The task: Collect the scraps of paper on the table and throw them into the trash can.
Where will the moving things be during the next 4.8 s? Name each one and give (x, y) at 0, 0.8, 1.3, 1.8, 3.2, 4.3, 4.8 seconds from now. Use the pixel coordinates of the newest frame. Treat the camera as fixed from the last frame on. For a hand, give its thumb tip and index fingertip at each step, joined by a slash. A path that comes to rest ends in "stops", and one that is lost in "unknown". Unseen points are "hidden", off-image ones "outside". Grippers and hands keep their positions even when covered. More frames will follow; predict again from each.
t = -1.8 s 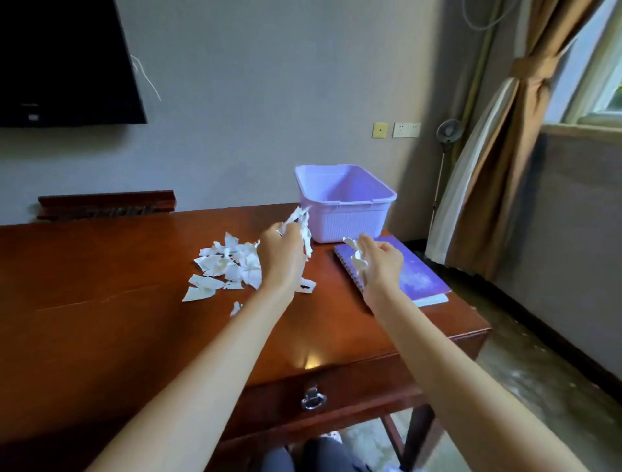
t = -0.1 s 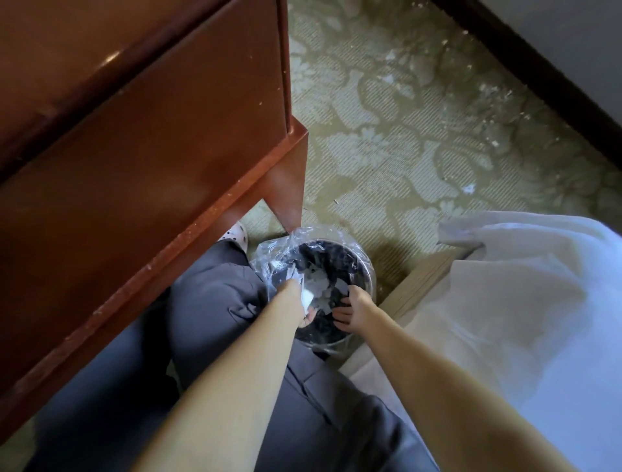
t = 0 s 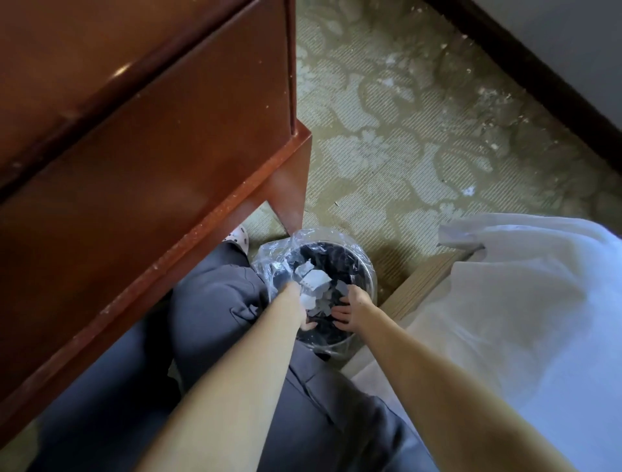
handful of white paper scraps: hidden hidden hidden hidden hidden (320, 332) (315, 294)
handful of white paper scraps: hidden hidden hidden hidden hidden (350, 325) (342, 299)
left hand: (296, 288)/(309, 294) (179, 300)/(216, 312) unknown
right hand: (344, 286)/(337, 299) (279, 303)/(240, 319) unknown

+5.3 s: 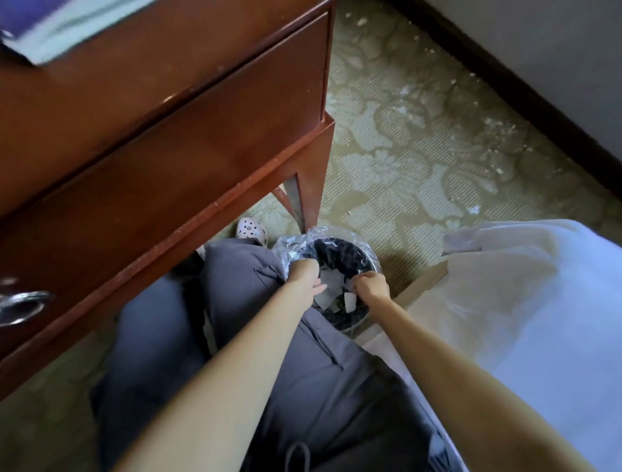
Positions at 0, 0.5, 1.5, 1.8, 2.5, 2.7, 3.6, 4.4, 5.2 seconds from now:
handful of white paper scraps: hidden outside outside outside outside outside (336, 184) (327, 267) hidden
handful of white paper scraps: hidden outside outside outside outside outside (396, 187) (351, 292) hidden
left hand: (314, 267)/(311, 265) (226, 214)/(256, 218) outside outside outside outside (320, 155)/(313, 230) (322, 266)/(326, 276) (314, 233)/(325, 233)
right hand: (361, 287)/(350, 285) (309, 209)/(292, 183) outside outside outside outside (394, 162)/(405, 195) (352, 274)/(352, 282) (356, 234)/(347, 235)

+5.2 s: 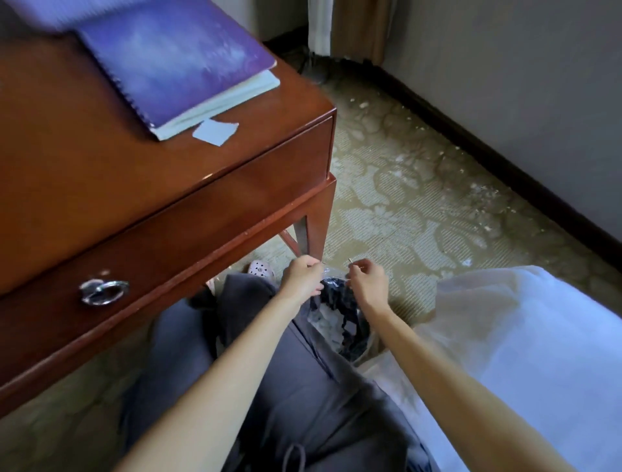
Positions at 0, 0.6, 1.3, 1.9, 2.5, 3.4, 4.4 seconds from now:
white paper scrap: (215, 132) (210, 132) (205, 132) outside hidden hidden hidden
handful of white paper scraps: outside outside outside outside outside outside (262, 183)
handful of white paper scraps: hidden outside outside outside outside outside (316, 198)
left hand: (317, 264)/(327, 266) (51, 160)/(88, 147) (46, 140)/(83, 131) outside outside outside (242, 163)/(260, 201)
right hand: (353, 268)/(345, 269) (193, 123)/(230, 106) (198, 126)/(224, 135) outside outside outside (309, 169)/(314, 191)

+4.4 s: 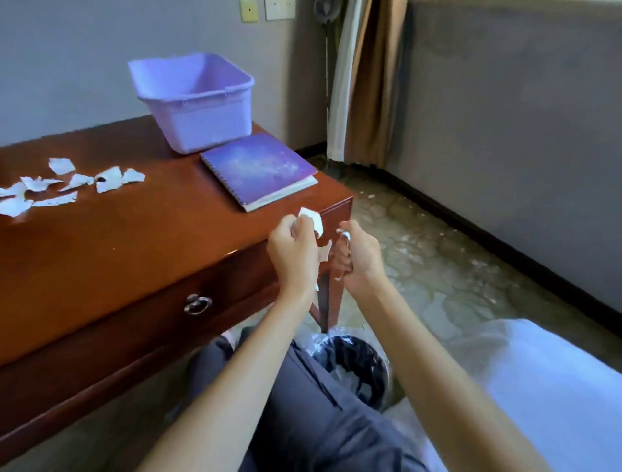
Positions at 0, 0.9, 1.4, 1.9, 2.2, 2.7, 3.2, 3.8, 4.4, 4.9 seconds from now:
handful of white paper scraps: (314, 232) (347, 361) (349, 365) hidden hidden hidden hidden hidden hidden hidden
handful of white paper scraps: (343, 243) (361, 366) (356, 377) hidden hidden hidden hidden hidden hidden hidden
handful of white paper scraps: (29, 195) (29, 195) (29, 195) (29, 195) (29, 195) (29, 195) (37, 186) (18, 185) (49, 123) (317, 252)
handful of white paper scraps: (109, 179) (109, 179) (109, 179) (109, 179) (109, 179) (109, 179) (71, 182) (88, 164) (149, 120) (350, 238)
left hand: (304, 221)/(314, 240) (335, 349)/(339, 357) (334, 355)/(340, 360) (337, 270)/(343, 277) (222, 208)/(234, 206) (47, 209)/outside (54, 184)/(21, 166) (0, 171)/outside (20, 107)/(45, 118) (308, 241)/(312, 263)
right hand: (338, 229)/(342, 239) (366, 362)/(357, 363) (371, 364)/(362, 375) (361, 291)/(349, 287) (280, 222)/(266, 217) (107, 200)/(134, 166) (65, 185)/(58, 173) (76, 159)/(95, 169) (137, 117)/(136, 119) (338, 236)/(336, 249)

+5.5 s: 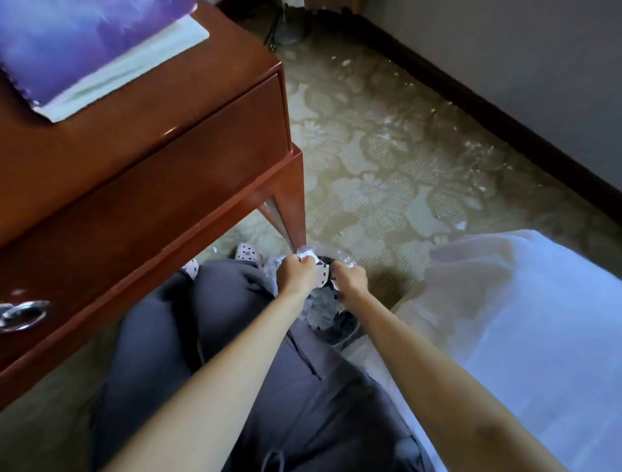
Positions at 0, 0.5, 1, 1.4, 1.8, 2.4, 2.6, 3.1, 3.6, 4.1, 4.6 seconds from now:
handful of white paper scraps: (315, 267) (317, 290) (315, 291) hidden hidden hidden hidden hidden hidden hidden hidden
handful of white paper scraps: (341, 271) (337, 287) (327, 297) hidden hidden hidden hidden hidden hidden hidden hidden
small white paper scrap: outside outside outside outside outside outside outside outside outside (318, 254) hidden
small white paper scrap: outside outside outside outside outside outside outside outside (138, 123) (341, 261) hidden
left hand: (305, 259)/(310, 267) (305, 281)/(305, 283) (300, 281)/(309, 286) (291, 232)/(298, 235) outside outside outside outside (22, 39)/(62, 109) (323, 266)/(315, 268) (307, 300)/(309, 297)
right hand: (331, 265)/(332, 275) (331, 280)/(328, 289) (338, 290)/(336, 294) (331, 242)/(326, 251) (25, 112)/(6, 110) outside outside outside (151, 106)/(110, 92) (350, 275)/(341, 269) (338, 292)/(335, 296)

